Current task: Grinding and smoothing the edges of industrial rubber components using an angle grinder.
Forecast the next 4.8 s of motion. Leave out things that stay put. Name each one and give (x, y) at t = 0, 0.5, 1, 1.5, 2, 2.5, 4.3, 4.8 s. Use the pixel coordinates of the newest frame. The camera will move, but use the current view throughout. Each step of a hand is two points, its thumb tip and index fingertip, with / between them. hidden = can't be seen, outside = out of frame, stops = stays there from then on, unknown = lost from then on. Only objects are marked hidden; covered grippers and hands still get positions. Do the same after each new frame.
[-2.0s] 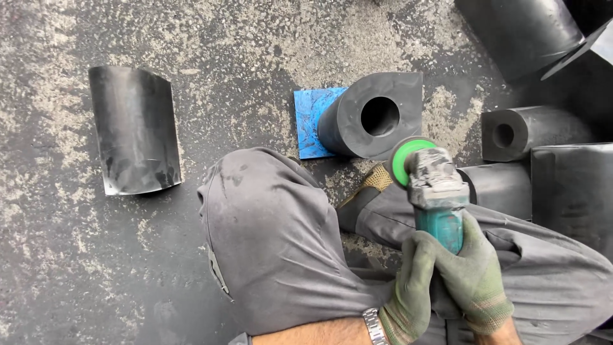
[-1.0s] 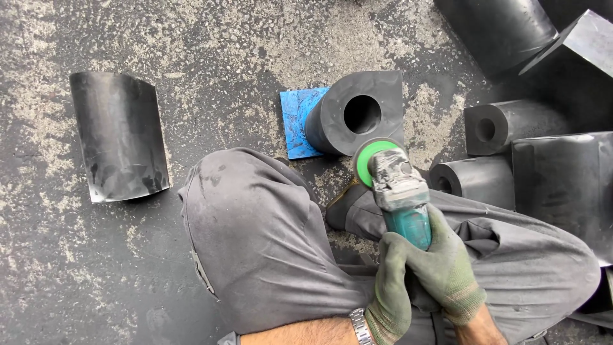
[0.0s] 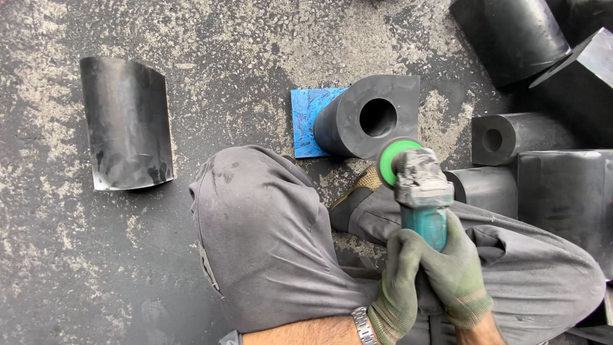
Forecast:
teal angle grinder with green disc: (423, 203) (411, 198) (393, 186) (443, 208) (437, 202) (420, 209) (434, 209) (420, 210)
left hand: (394, 240)/(409, 235) (396, 239)/(409, 235) (384, 225)/(399, 218) (417, 312)/(425, 293) unknown
right hand: (409, 238)/(420, 215) (395, 230)/(408, 211) (379, 216)/(393, 195) (424, 235)/(432, 224) (417, 231)/(427, 216) (408, 238)/(419, 221) (416, 239)/(426, 221) (408, 239)/(420, 217)

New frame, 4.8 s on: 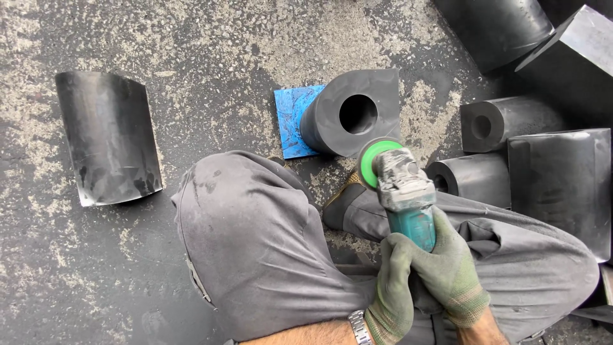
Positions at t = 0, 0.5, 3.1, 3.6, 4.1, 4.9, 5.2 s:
teal angle grinder with green disc: (408, 205) (416, 197) (388, 202) (372, 212) (372, 212) (386, 210) (380, 220)
right hand: (398, 236)/(409, 212) (402, 233)/(412, 211) (374, 217)/(374, 202) (361, 230)/(364, 206) (363, 227)/(363, 207) (375, 228)/(375, 209) (368, 238)/(369, 213)

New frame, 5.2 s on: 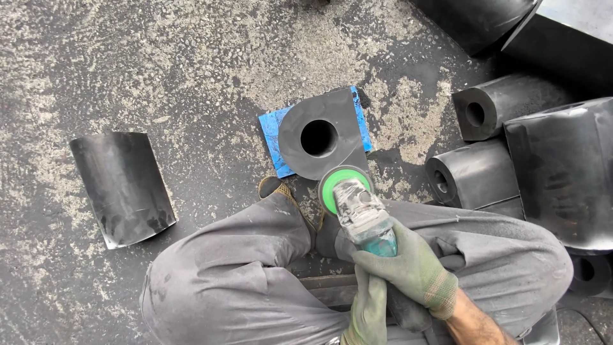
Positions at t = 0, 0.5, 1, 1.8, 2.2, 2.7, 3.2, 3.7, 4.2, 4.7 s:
teal angle grinder with green disc: (374, 233) (381, 216) (391, 205) (394, 199) (387, 198) (397, 188) (397, 217) (390, 230) (389, 219) (400, 216)
left hand: (378, 255)/(370, 232) (377, 259)/(369, 235) (382, 263)/(373, 238) (383, 264)/(382, 236) (378, 261)/(382, 241) (380, 268)/(388, 247) (383, 266)/(388, 251) (405, 283)/(404, 258) (386, 261)/(389, 246) (396, 267)/(391, 246)
right hand: (357, 257)/(361, 227) (364, 238)/(367, 217) (375, 225)/(380, 209) (375, 218)/(379, 205) (369, 219)/(372, 203) (378, 208)/(385, 201) (379, 239)/(385, 222) (368, 252)/(372, 230) (368, 241)/(372, 224) (376, 234)/(381, 219)

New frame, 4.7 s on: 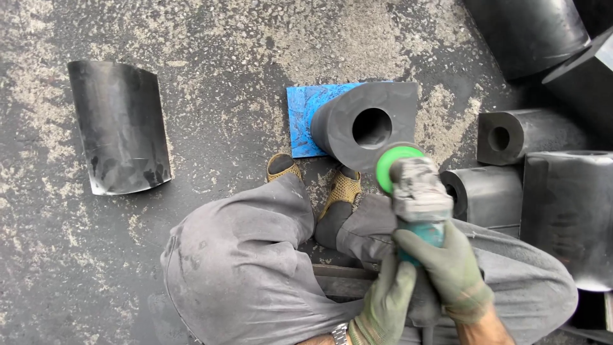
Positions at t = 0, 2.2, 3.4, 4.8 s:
teal angle grinder with green disc: (422, 220) (433, 227) (463, 258) (475, 246)
right hand: (401, 235)/(405, 220) (411, 244)/(416, 231) (443, 272)/(440, 258) (468, 250)/(448, 239)

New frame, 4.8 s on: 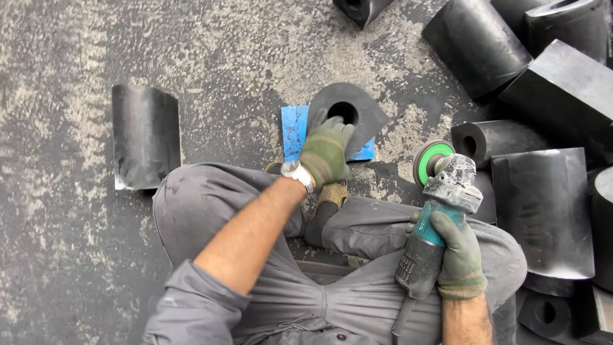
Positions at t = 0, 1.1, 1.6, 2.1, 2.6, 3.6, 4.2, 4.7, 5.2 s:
teal angle grinder with green disc: (443, 213) (376, 206) (380, 203) (377, 199) (384, 204) (385, 206) (400, 202) (395, 200) (388, 190)
left hand: (345, 169)/(346, 136) (372, 240)/(366, 230) (377, 238)/(374, 230) (375, 236)/(372, 228) (382, 242)/(374, 231) (386, 247)/(371, 229) (394, 243)/(383, 232) (389, 240)/(381, 229) (384, 228)/(380, 221)
right hand: (436, 216)/(422, 211) (363, 220)/(368, 208) (368, 217)/(373, 205) (366, 216)/(374, 203) (370, 220)/(377, 208) (371, 220)/(378, 206) (381, 215)/(385, 209) (374, 211)/(380, 204) (372, 203)/(378, 197)

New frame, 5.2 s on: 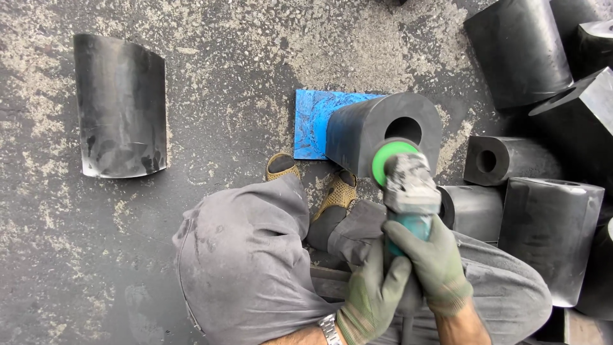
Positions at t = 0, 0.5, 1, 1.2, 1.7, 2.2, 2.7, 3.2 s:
teal angle grinder with green disc: (411, 212) (417, 204) (423, 209) (438, 234) (396, 207) (403, 213) (421, 227) (415, 224)
left hand: (405, 259)/(393, 242) (406, 249)/(395, 228) (413, 256)/(401, 236) (428, 284)/(406, 256) (396, 259)/(382, 235) (399, 264)/(385, 241) (412, 278)/(393, 254) (407, 274)/(388, 251)
right hand: (390, 224)/(394, 214) (393, 215)/(396, 204) (403, 220)/(402, 210) (419, 245)/(417, 236) (379, 224)/(385, 208) (385, 229)/(390, 214) (402, 241)/(406, 233) (394, 238)/(399, 226)

